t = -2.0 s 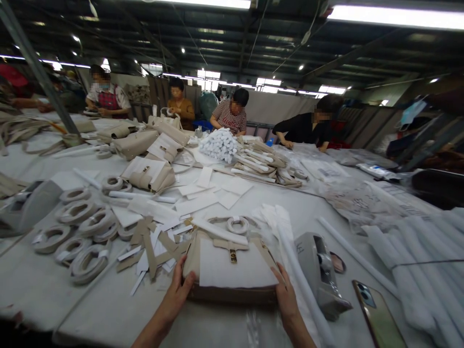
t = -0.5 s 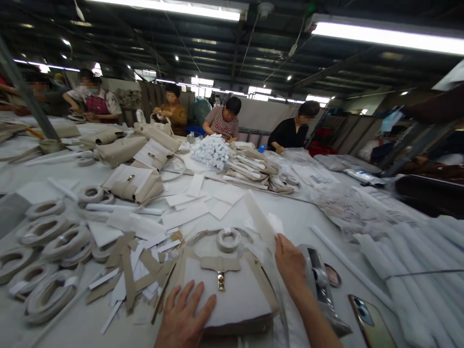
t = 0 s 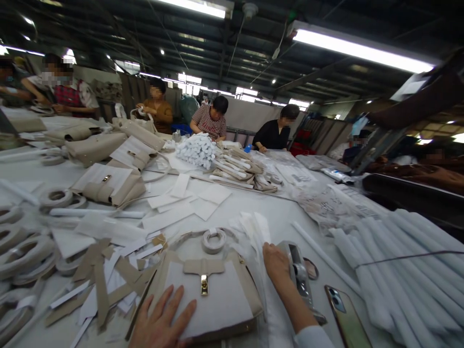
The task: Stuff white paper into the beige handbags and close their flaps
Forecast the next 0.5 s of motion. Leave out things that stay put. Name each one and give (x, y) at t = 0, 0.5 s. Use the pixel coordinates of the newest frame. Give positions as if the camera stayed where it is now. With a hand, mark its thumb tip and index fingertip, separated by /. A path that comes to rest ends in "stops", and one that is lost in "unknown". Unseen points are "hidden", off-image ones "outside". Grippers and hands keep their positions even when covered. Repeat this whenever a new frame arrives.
right hand: (269, 248)/(263, 252) (243, 248)/(241, 249)

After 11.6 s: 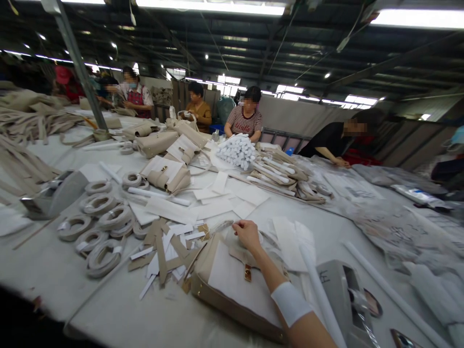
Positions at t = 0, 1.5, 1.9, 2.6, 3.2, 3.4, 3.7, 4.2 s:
beige handbag with gold clasp in clear wrap: (243, 280) (250, 290) (245, 284) (241, 287) (238, 288) (239, 287) (240, 288) (244, 290)
white foam tube: (322, 295) (322, 295) (322, 295) (322, 295) (319, 298) (334, 298) (313, 347) outside
right hand: (235, 224)/(233, 229) (261, 335)/(267, 296) (252, 334)/(251, 287) (256, 321)/(245, 286) (328, 312)/(319, 308) (338, 316)/(335, 305) outside (254, 345)/(244, 326)

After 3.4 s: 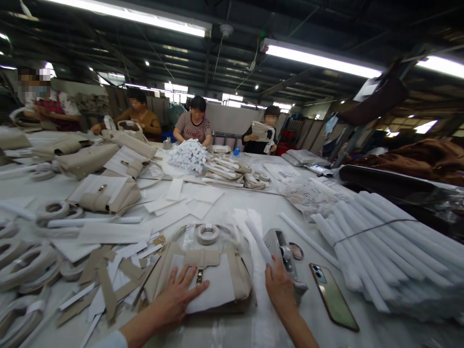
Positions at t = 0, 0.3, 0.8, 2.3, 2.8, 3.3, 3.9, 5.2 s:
white foam tube: (266, 252) (248, 292) (211, 318) (223, 302) hidden hidden hidden hidden
left hand: (173, 307)/(206, 280) (180, 303)/(208, 278) (190, 303)/(207, 274) (179, 303)/(208, 279) (184, 303)/(211, 279) (192, 293)/(212, 280) (196, 306)/(207, 279) (207, 295)/(212, 271)
right hand: (270, 264)/(269, 257) (264, 313)/(258, 292) (210, 318)/(200, 307) (238, 306)/(242, 297) (210, 298)/(208, 274) (218, 291)/(211, 277) (198, 291)/(194, 265) (229, 248)/(227, 237)

